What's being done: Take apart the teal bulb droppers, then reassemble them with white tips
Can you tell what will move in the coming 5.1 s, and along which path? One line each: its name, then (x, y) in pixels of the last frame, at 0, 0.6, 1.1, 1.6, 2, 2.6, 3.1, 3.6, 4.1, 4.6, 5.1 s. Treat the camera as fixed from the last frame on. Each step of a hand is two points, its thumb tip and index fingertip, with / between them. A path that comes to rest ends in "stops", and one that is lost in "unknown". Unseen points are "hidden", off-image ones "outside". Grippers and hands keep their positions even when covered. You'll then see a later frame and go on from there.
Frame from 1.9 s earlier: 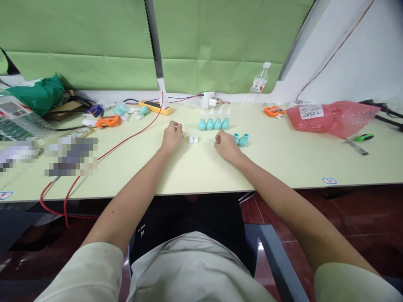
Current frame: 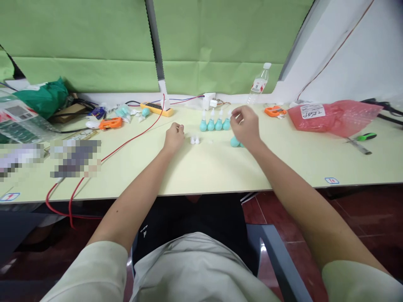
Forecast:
teal dropper bulb: (227, 125) (225, 125) (214, 139) (207, 155) (208, 150) hidden hidden hidden (210, 143) hidden hidden
left hand: (181, 126)/(182, 130) (180, 126)/(181, 130) (181, 122)/(184, 125) (201, 134)/(198, 141) (200, 125)/(193, 132) (199, 125)/(193, 128) (205, 130)/(201, 130) stops
right hand: (233, 119)/(230, 116) (229, 112)/(227, 112) (205, 109)/(204, 113) (196, 125)/(194, 138) (195, 143)/(196, 141) (201, 133)/(210, 133) stops

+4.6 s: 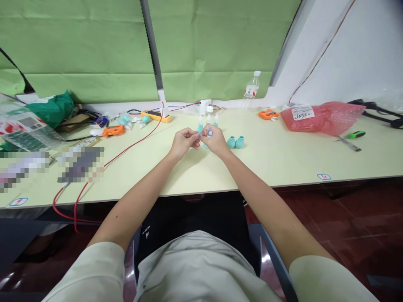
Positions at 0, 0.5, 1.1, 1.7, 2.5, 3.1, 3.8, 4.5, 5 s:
white dropper tip: (200, 136) (199, 134) (196, 133) (198, 134) (201, 147) (200, 152) stops
left hand: (204, 134)/(197, 137) (202, 132)/(196, 134) (202, 132)/(197, 134) (204, 133)/(198, 136) (205, 149)/(202, 149) (202, 157)/(203, 159) stops
right hand: (200, 137)/(206, 136) (199, 135)/(207, 135) (200, 134)/(208, 134) (202, 135)/(208, 135) (217, 137)/(216, 136) (215, 142)/(212, 141) stops

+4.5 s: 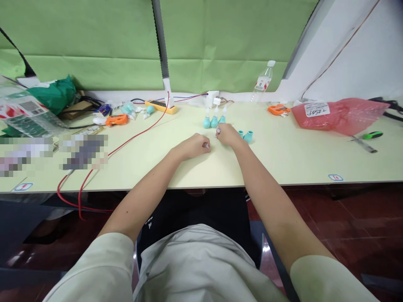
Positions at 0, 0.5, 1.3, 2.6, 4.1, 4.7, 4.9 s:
white dropper tip: (207, 145) (206, 145) (206, 145) (192, 137) hidden hidden hidden
left hand: (207, 151)/(209, 152) (207, 151)/(209, 152) (207, 150)/(209, 152) (190, 140)/(193, 140) (206, 129)/(207, 129) (209, 125)/(208, 126) (210, 128)/(207, 127)
right hand: (219, 135)/(216, 135) (220, 136)/(216, 134) (219, 138)/(218, 136) (213, 137)/(215, 135) (204, 138)/(206, 135) (203, 131)/(206, 137) (206, 131)/(206, 127)

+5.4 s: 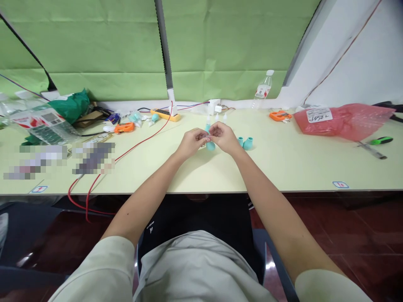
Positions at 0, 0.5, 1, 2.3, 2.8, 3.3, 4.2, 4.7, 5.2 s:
right hand: (208, 138)/(210, 132) (209, 141)/(212, 135) (209, 140)/(212, 135) (209, 139)/(213, 136) (208, 141)/(213, 136) (208, 142)/(216, 136) (211, 142)/(216, 136) (212, 142)/(220, 137) (213, 143)/(221, 136)

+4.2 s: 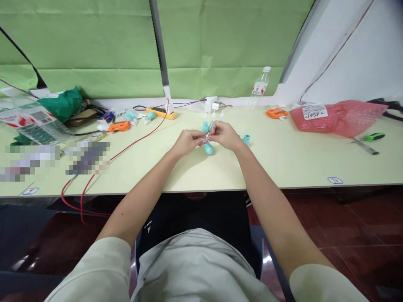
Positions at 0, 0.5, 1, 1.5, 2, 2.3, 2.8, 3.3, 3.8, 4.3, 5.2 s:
teal dropper bulb: (208, 149) (208, 149) (208, 149) (194, 135) (180, 135) (181, 136) (182, 137) (182, 137) (182, 138) (182, 137) (205, 134)
left hand: (208, 141)/(210, 137) (207, 141)/(208, 137) (207, 139)/(207, 137) (191, 125)/(194, 122) (178, 127)/(183, 123) (179, 129)/(184, 125) (179, 127)/(183, 124) (181, 127)/(183, 124) (181, 127)/(183, 124) (181, 128)/(184, 124) (200, 126)/(201, 120)
right hand: (208, 140)/(213, 134) (209, 140)/(217, 135) (210, 141)/(218, 134) (215, 138)/(217, 134) (219, 145)/(216, 140) (223, 150)/(218, 147) (224, 153)/(219, 148) (219, 142)/(215, 139) (219, 142)/(217, 138) (219, 142)/(216, 138) (198, 134)/(200, 137)

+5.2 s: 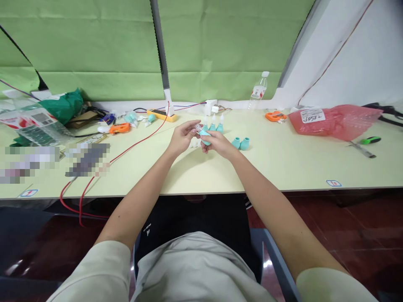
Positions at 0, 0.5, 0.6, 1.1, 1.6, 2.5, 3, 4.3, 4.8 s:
teal dropper bulb: (205, 137) (206, 140) (207, 140) (215, 132) (213, 133) (213, 134) (246, 112) (254, 145) (252, 146)
left hand: (201, 129)/(202, 123) (201, 128)/(197, 135) (197, 123)/(194, 132) (186, 130)/(185, 132) (191, 135)/(191, 138) (190, 137)/(190, 139) (183, 132)/(185, 136) (180, 131)/(183, 136) (180, 131)/(183, 136)
right hand: (198, 137)/(200, 139) (199, 139)/(201, 145) (202, 140)/(202, 144) (214, 117)/(209, 132) (214, 119)/(208, 133) (211, 121)/(207, 133) (247, 102)/(240, 110) (256, 148)/(251, 139) (232, 119)/(231, 114)

